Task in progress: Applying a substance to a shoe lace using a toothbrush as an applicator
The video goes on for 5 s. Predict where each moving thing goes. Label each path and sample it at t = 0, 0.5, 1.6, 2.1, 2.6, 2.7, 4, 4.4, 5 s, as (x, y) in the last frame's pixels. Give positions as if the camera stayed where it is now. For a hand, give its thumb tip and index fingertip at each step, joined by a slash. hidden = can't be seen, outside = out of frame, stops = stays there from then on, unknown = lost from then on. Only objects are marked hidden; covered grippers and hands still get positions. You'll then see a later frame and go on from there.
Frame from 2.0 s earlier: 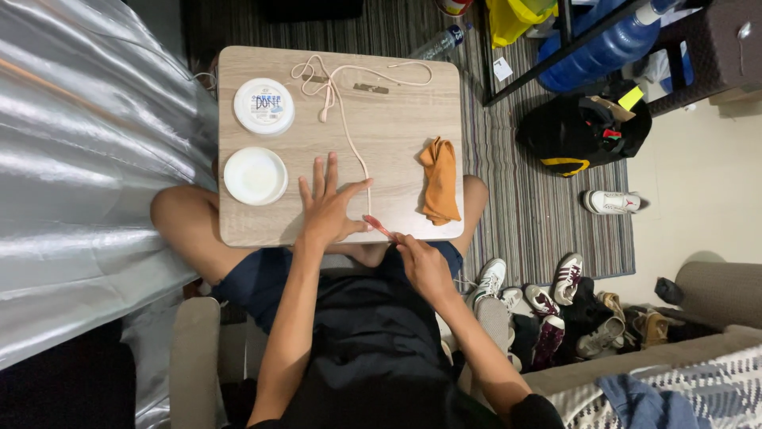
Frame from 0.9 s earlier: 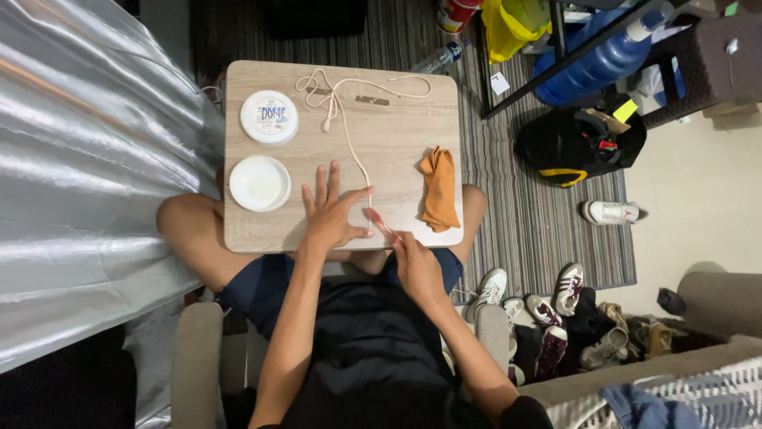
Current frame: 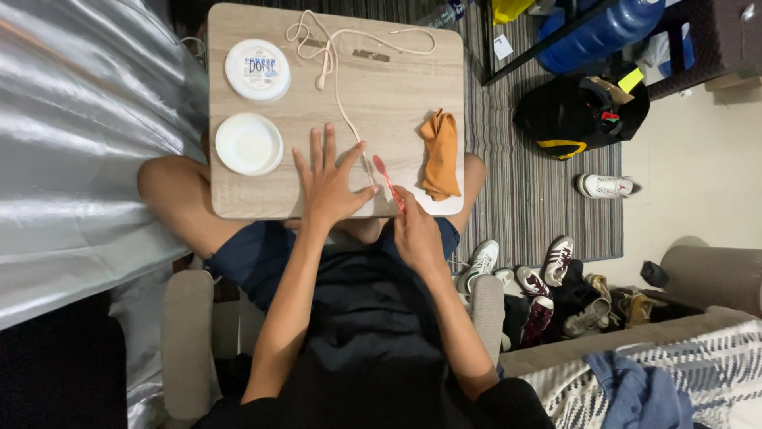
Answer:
red toothbrush: (392, 187) (387, 198) (385, 186) (383, 194) (389, 190) (396, 186) hidden hidden (481, 204)
right hand: (400, 214)/(394, 187) (400, 216)/(390, 202) (398, 206)/(388, 193) (393, 214)/(384, 199) (392, 214)/(398, 189) (394, 213)/(407, 184) unknown

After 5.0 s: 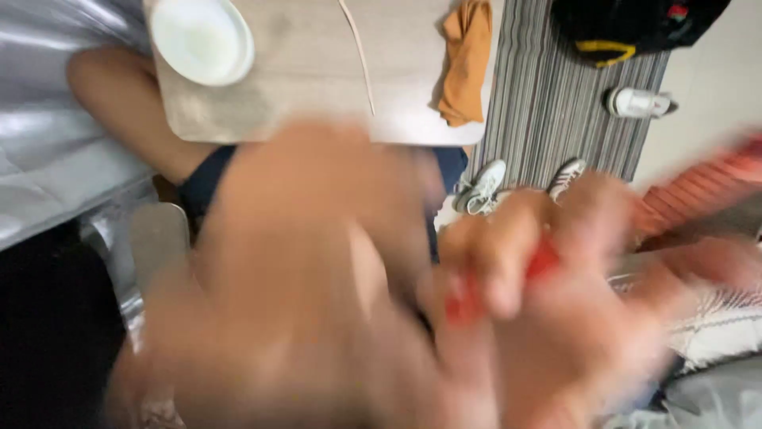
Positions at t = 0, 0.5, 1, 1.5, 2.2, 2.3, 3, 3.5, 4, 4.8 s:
red toothbrush: (595, 232) (421, 96) (397, 92) (406, 97) (409, 106) (410, 107) (400, 107) (401, 96) (396, 83) (402, 103)
right hand: (512, 357)/(675, 247) (429, 124)/(424, 108) (404, 119)/(403, 105) (414, 120)/(412, 109) (418, 124)/(417, 113) (417, 125)/(416, 110) (407, 121)/(401, 115) (410, 112)/(404, 108) (407, 100)/(402, 93) (414, 116)/(410, 111)

